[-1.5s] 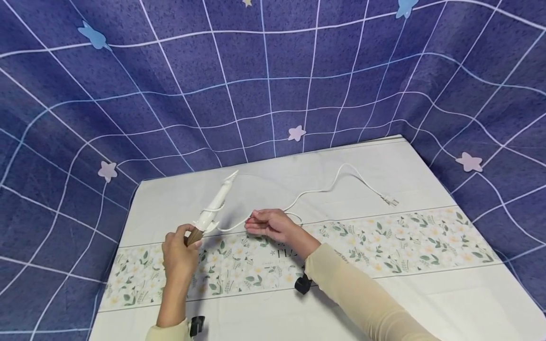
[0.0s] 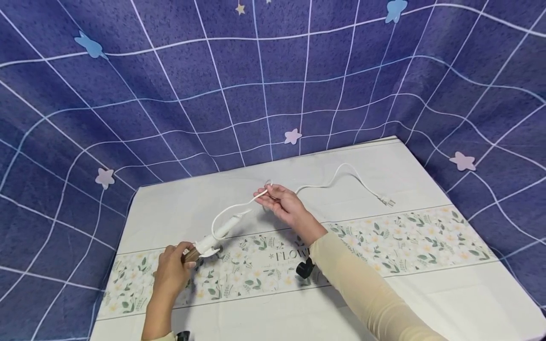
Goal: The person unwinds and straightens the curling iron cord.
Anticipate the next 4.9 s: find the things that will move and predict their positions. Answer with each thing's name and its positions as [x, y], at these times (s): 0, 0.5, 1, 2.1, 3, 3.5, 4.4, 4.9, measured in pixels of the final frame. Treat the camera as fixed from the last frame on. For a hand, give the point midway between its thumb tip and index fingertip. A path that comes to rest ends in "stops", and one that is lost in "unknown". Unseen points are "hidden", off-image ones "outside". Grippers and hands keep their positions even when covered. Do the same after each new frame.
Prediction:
white curling iron: [206, 244] [201, 243] [201, 246] [178, 260] [157, 260] [148, 261] [143, 260] [138, 260]
white power cord: [275, 192] [279, 187] [282, 186] [294, 170] [291, 177] [284, 186] [275, 197] [269, 197]
left hand: [189, 254] [185, 256] [185, 256] [159, 271] [140, 276] [133, 278] [127, 278] [123, 277]
right hand: [263, 187] [271, 184] [276, 181] [292, 165] [288, 173] [278, 184] [268, 198] [269, 200]

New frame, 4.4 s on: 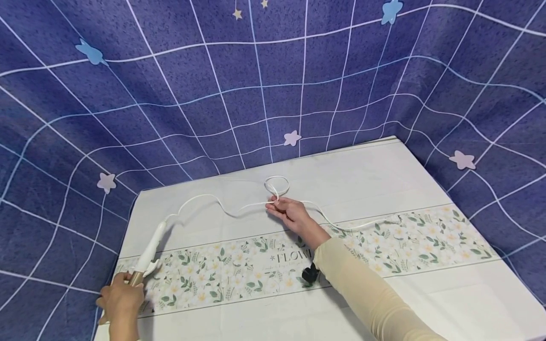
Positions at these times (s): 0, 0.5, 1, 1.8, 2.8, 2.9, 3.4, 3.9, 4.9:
right hand: [269, 200] [269, 201] [279, 200] [289, 207] [298, 217] [299, 217] [302, 212] [320, 195] [384, 163]

